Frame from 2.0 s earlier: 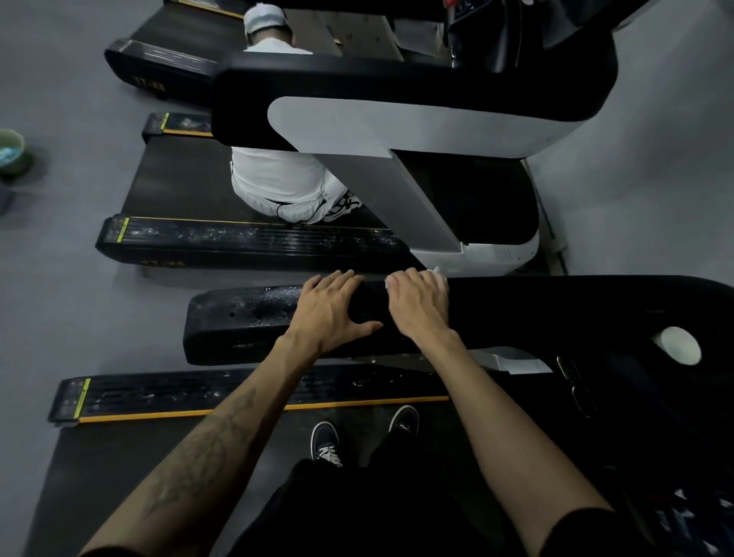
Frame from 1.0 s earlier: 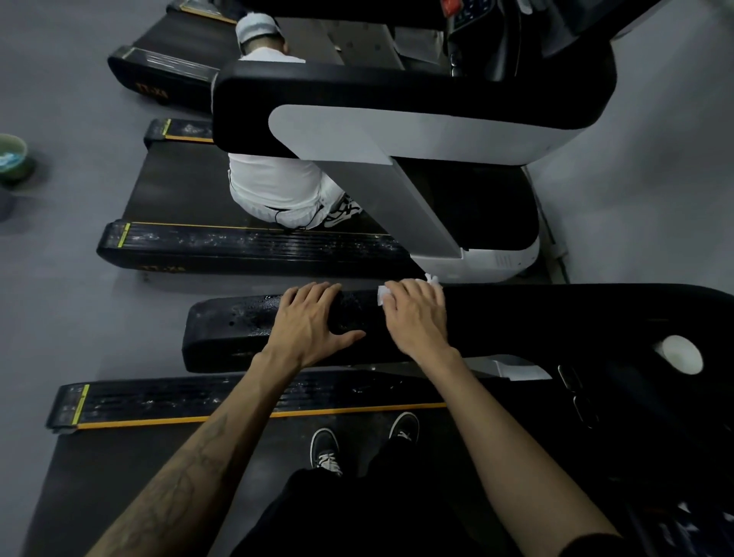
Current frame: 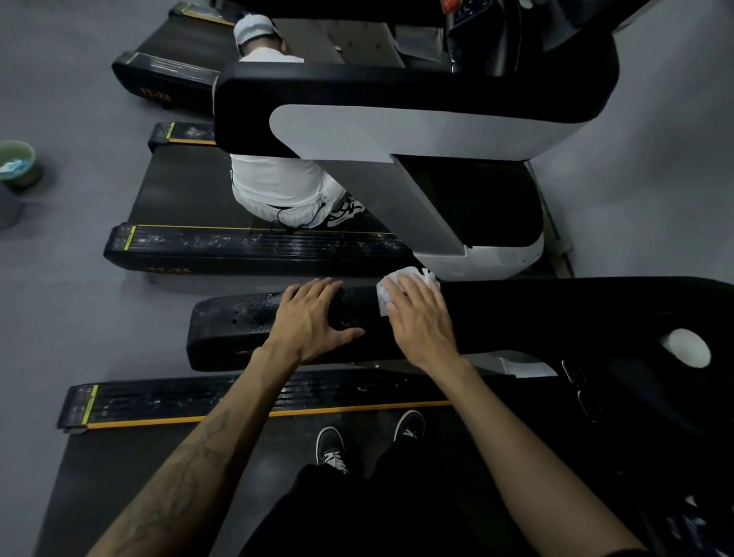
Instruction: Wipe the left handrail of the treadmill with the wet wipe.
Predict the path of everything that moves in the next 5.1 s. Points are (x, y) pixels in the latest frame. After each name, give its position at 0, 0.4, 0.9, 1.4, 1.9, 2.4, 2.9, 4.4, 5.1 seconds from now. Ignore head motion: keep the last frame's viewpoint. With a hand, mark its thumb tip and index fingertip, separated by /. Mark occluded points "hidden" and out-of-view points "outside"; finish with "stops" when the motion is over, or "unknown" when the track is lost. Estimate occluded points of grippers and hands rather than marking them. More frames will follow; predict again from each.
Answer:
white wet wipe: (404, 286) (395, 297) (389, 304) (383, 301) (375, 299) (361, 296) (350, 304) (326, 290) (340, 290)
left hand: (363, 329)/(337, 279) (363, 328)/(337, 278) (360, 328)/(336, 279) (359, 328)/(337, 278) (305, 334)/(288, 282) stops
right hand: (393, 303)/(391, 280) (397, 325)/(387, 293) (391, 337)/(382, 302) (384, 331)/(374, 298) (363, 325)/(367, 292) (351, 322)/(355, 290) (343, 335)/(344, 298) (313, 304)/(306, 287) (330, 306)/(323, 285)

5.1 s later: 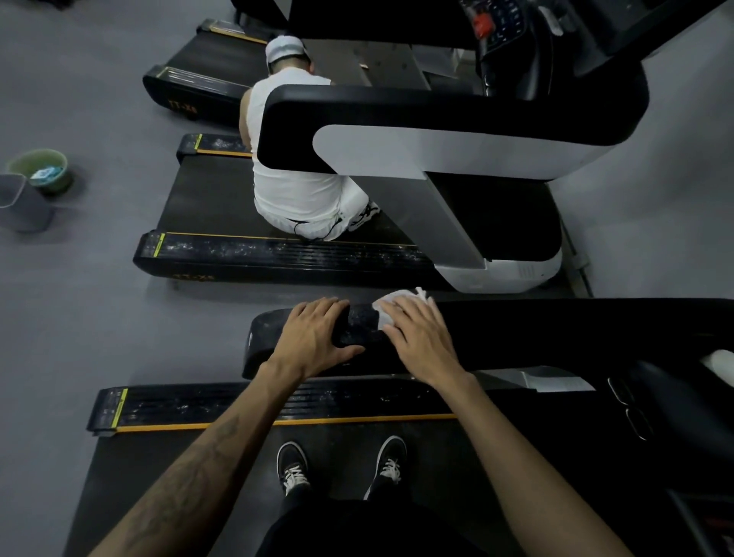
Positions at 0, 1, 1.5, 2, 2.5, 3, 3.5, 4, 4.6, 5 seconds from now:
white wet wipe: (398, 306) (379, 306) (380, 310) (382, 313) (371, 317) (353, 306) (333, 306) (340, 305) (345, 309) (332, 317)
left hand: (363, 346)/(344, 299) (335, 349)/(313, 304) (332, 347)/(313, 300) (330, 347)/(312, 299) (326, 346)/(312, 298) (315, 348)/(307, 305) (307, 347)/(290, 312) (298, 349)/(283, 306) stops
right hand: (390, 321)/(381, 300) (340, 315)/(355, 294) (360, 340)/(364, 304) (364, 345)/(367, 310) (358, 348)/(355, 316) (319, 320)/(317, 305) (299, 314)/(309, 307) (302, 321)/(318, 301) (304, 325)/(323, 307) (323, 354)/(316, 320)

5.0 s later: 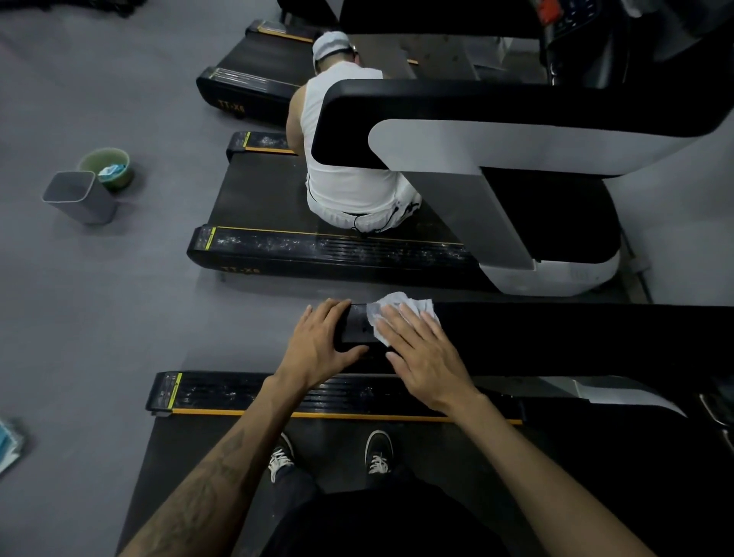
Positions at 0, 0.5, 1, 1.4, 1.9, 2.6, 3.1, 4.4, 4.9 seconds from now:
white wet wipe: (400, 314) (391, 317) (395, 316) (394, 315) (390, 305) (357, 307) (340, 307) (321, 327) (311, 331)
left hand: (366, 345)/(347, 301) (364, 346)/(347, 302) (362, 346)/(346, 300) (361, 345)/(345, 301) (348, 349)/(329, 305) (320, 355)/(305, 322) (295, 352)/(290, 325) (336, 342)/(324, 311) (319, 337)/(314, 316)
right hand: (390, 351)/(383, 316) (381, 356)/(372, 321) (376, 354)/(370, 318) (359, 346)/(369, 307) (354, 323)/(363, 298) (332, 336)/(333, 311) (325, 348)/(315, 312) (356, 322)/(347, 304) (338, 329)/(333, 308)

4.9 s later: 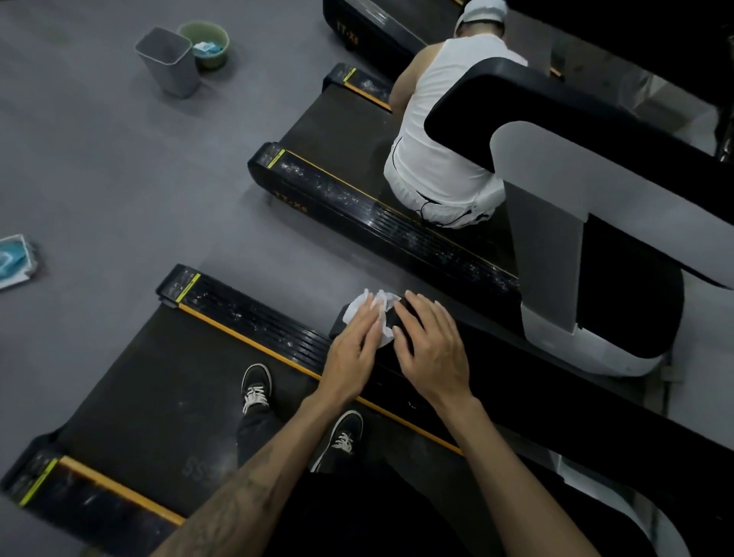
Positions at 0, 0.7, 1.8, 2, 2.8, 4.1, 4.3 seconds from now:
white wet wipe: (370, 314) (349, 316) (347, 308) (337, 317) (334, 321) (368, 320) (362, 331)
left hand: (377, 324)/(378, 299) (357, 317)/(357, 302) (359, 303)/(362, 293) (345, 317)/(346, 311) (347, 317)/(353, 327) (372, 325)/(376, 289) (374, 323)/(376, 315)
right hand: (402, 326)/(403, 301) (402, 331)/(400, 306) (396, 324)/(397, 306) (395, 324)/(396, 307) (395, 323)/(396, 306) (395, 337)/(401, 313) (385, 346)/(395, 321)

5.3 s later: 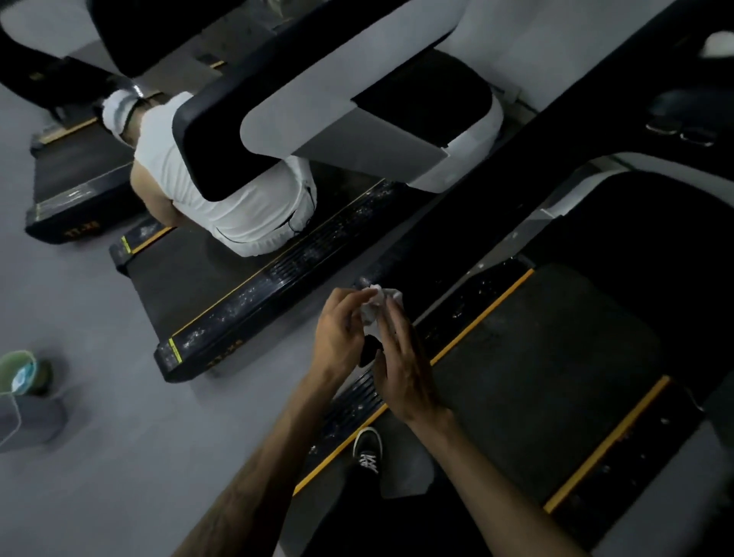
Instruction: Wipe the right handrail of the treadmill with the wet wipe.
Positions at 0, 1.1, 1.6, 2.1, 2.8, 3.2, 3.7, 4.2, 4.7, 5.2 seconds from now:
white wet wipe: (380, 306) (384, 324) (387, 325) (390, 331) (397, 323) (389, 335) (387, 341) (388, 341) (383, 349) (385, 349)
left hand: (356, 311)/(372, 296) (370, 299)/(391, 289) (396, 289)/(409, 276) (403, 281)/(421, 268) (398, 291)/(417, 273) stops
right hand: (373, 345)/(381, 306) (375, 337)/(386, 322) (373, 338)/(388, 324) (362, 341)/(387, 327) (376, 336)/(395, 318) (363, 343)/(385, 326) (358, 344)/(384, 333) (361, 343)/(384, 333) (359, 351)/(381, 338) (360, 351)/(380, 340)

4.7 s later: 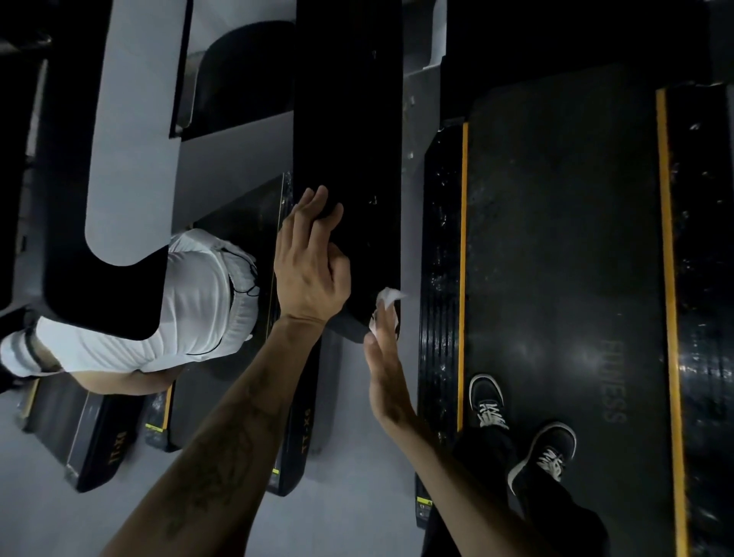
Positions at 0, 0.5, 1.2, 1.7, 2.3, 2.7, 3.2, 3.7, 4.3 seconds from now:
white wet wipe: (385, 307) (389, 305) (401, 259) (397, 257) (396, 246) (380, 247) (375, 244) (369, 240) (362, 207)
left hand: (334, 246)/(336, 210) (331, 245)/(333, 212) (329, 233)/(332, 193) (333, 235)/(332, 197) (333, 235)/(332, 196) (332, 238)/(331, 198) (329, 236)/(332, 198) (321, 229)/(329, 199) (323, 229)/(328, 198)
right hand: (363, 331)/(376, 299) (366, 331)/(378, 301) (384, 275)/(392, 257) (379, 275)/(389, 254) (377, 261)/(389, 242) (359, 278)/(371, 250) (357, 275)/(366, 244) (352, 270)/(361, 237) (350, 247)/(353, 207)

